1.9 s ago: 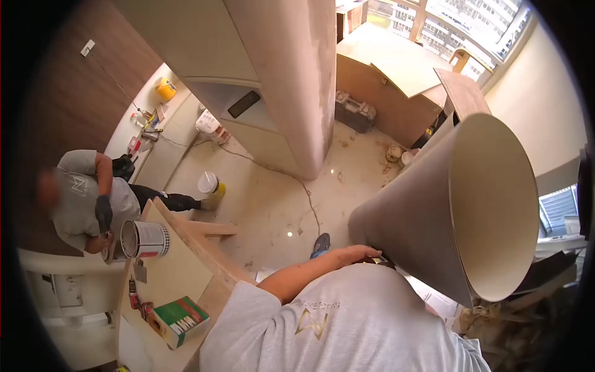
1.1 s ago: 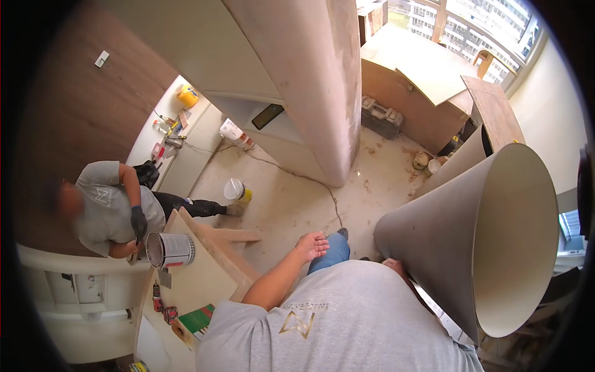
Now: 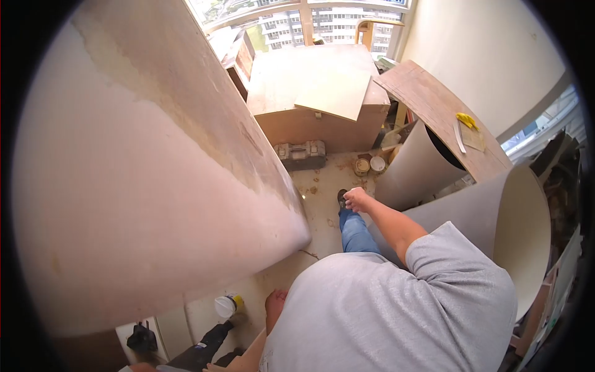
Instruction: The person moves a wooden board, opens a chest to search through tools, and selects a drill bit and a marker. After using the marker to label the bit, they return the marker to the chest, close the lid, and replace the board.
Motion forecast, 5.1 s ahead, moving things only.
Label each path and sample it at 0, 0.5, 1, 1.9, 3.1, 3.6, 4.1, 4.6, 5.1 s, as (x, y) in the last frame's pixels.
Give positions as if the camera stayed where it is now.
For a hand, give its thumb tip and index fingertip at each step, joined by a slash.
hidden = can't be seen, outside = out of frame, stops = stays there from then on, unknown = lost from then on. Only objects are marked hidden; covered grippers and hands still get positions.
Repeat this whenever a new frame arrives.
small plywood board: (335, 91) (332, 86) (333, 87) (304, 64) (230, 50) (198, 66) (202, 73) stops
hinged plywood chest lid: (297, 79) (297, 79) (297, 79) (297, 79) (297, 79) (297, 79) (297, 79) (314, 83) (313, 81)
left hand: (280, 290)/(284, 294) (304, 215)/(306, 223) (302, 127)/(293, 132) (285, 69)/(284, 69) (208, 35)/(205, 38) (158, 81)/(161, 84) (168, 100)/(174, 108) (246, 112)/(249, 120) (245, 114)/(246, 118)
right hand: (342, 196)/(346, 197) (354, 123)/(358, 129) (354, 113)/(353, 121) (329, 90)/(329, 99) (385, 79)/(383, 74) (376, 70)/(374, 63) (338, 97)/(341, 92) (381, 97)/(389, 106) (389, 91)/(395, 107)

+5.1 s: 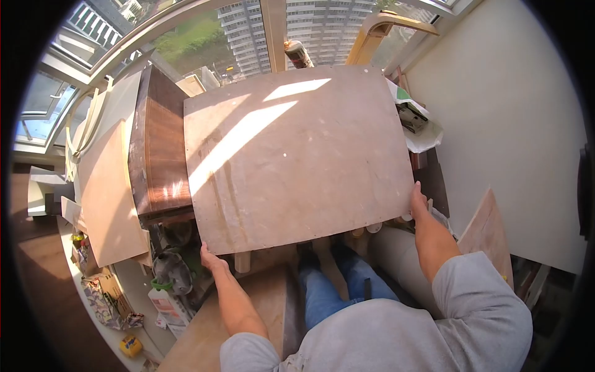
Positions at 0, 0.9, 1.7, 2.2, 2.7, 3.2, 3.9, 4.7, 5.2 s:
hinged plywood chest lid: (297, 156) (302, 155) hidden hidden (242, 58) (277, 48) stops
left hand: (203, 242)/(205, 239) (194, 212)/(173, 211) unknown
right hand: (418, 179)/(418, 195) (462, 152)/(454, 164) unknown

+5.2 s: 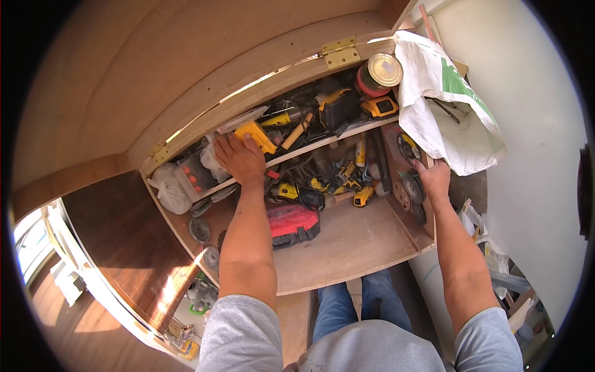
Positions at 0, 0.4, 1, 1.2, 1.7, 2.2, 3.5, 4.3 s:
black and yellow battery pack: (339, 108) (339, 108) (339, 108) (339, 108) (339, 108) (315, 108) (263, 150) (263, 150)
left hand: (246, 135)/(229, 133) (247, 135)/(231, 133) (247, 133)/(232, 132) (247, 134)/(233, 134) (299, 127)/(278, 115) (314, 119)/(294, 115) (353, 106)/(351, 102) (293, 149)/(288, 142)

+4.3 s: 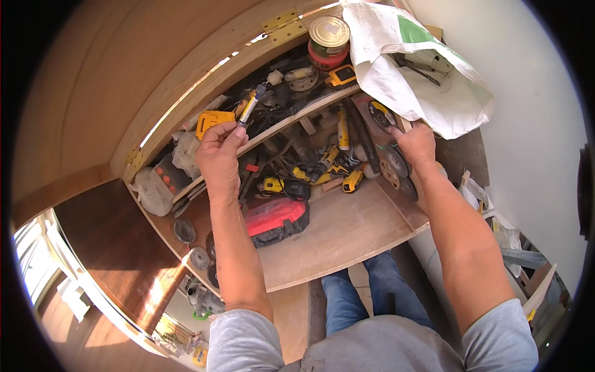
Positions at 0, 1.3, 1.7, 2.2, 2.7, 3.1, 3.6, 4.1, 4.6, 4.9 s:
yellow battery charger: (214, 124) (214, 124) (214, 124) (214, 124) (214, 124) (214, 124) (214, 124) (214, 124) (183, 130) hidden
flat dark metal piece: hidden (223, 70) (234, 80) hidden hidden hidden hidden hidden hidden hidden
wooden-handled tool with white wrapping: (255, 107) (255, 107) (255, 107) (255, 107) (264, 87) (265, 95) (267, 121) (270, 100) (223, 106) (189, 119)
left hand: (240, 129)/(236, 124) (211, 69)/(215, 75) (223, 81)/(226, 93) (289, 105)/(282, 99) (254, 102)/(252, 97) (257, 113)/(256, 107) (256, 139)/(254, 134) (256, 112)/(259, 105) (224, 123)/(219, 103) (201, 131)/(196, 114)

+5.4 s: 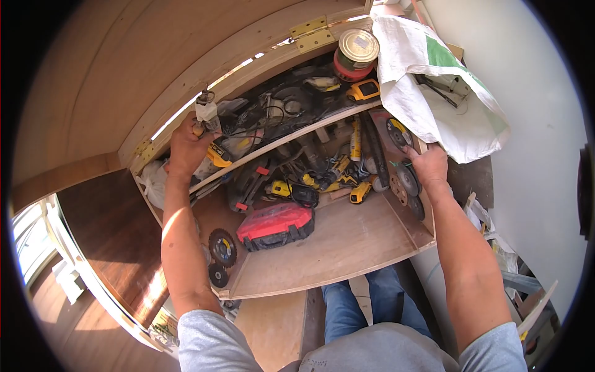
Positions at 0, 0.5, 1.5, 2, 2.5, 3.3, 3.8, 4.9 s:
yellow battery charger: hidden hidden (196, 133) (216, 124) (216, 125) (220, 118) (292, 104) (292, 104)
black and yellow battery pack: (219, 155) (219, 155) (219, 155) (219, 155) (219, 155) (219, 155) (279, 109) (327, 99)
wooden-handled tool with white wrapping: (203, 121) (207, 119) (243, 103) (263, 124) (268, 106) (230, 155) stops
left hand: (216, 133)/(208, 115) (219, 132)/(210, 115) (248, 121)/(239, 101) (206, 133)/(191, 125) (268, 128)/(266, 121) (234, 123)/(202, 123) (274, 107)/(235, 104) (259, 129)/(248, 113)

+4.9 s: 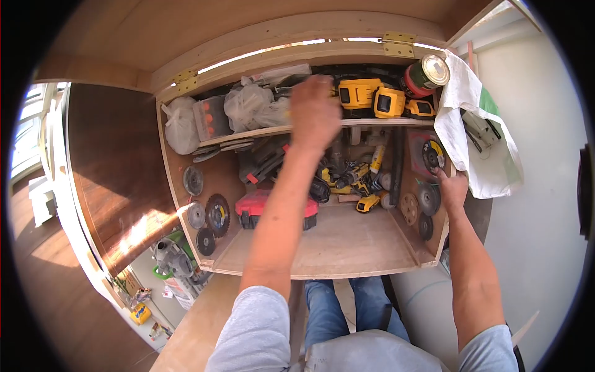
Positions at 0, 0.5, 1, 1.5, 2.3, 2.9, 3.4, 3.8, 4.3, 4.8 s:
translucent plastic bag of bits: (274, 113) (300, 114) (286, 110) (305, 95) (316, 106) (278, 127) (288, 136) (316, 135) (273, 127) (284, 120)
left hand: (328, 101)/(325, 82) (293, 112)/(292, 107) (263, 105)/(252, 108) (333, 110)/(331, 111) (290, 101)/(285, 93) (257, 167)/(249, 154) (245, 163)/(241, 148) (283, 138)/(280, 124) (232, 146)/(217, 138) (266, 130)/(269, 126)

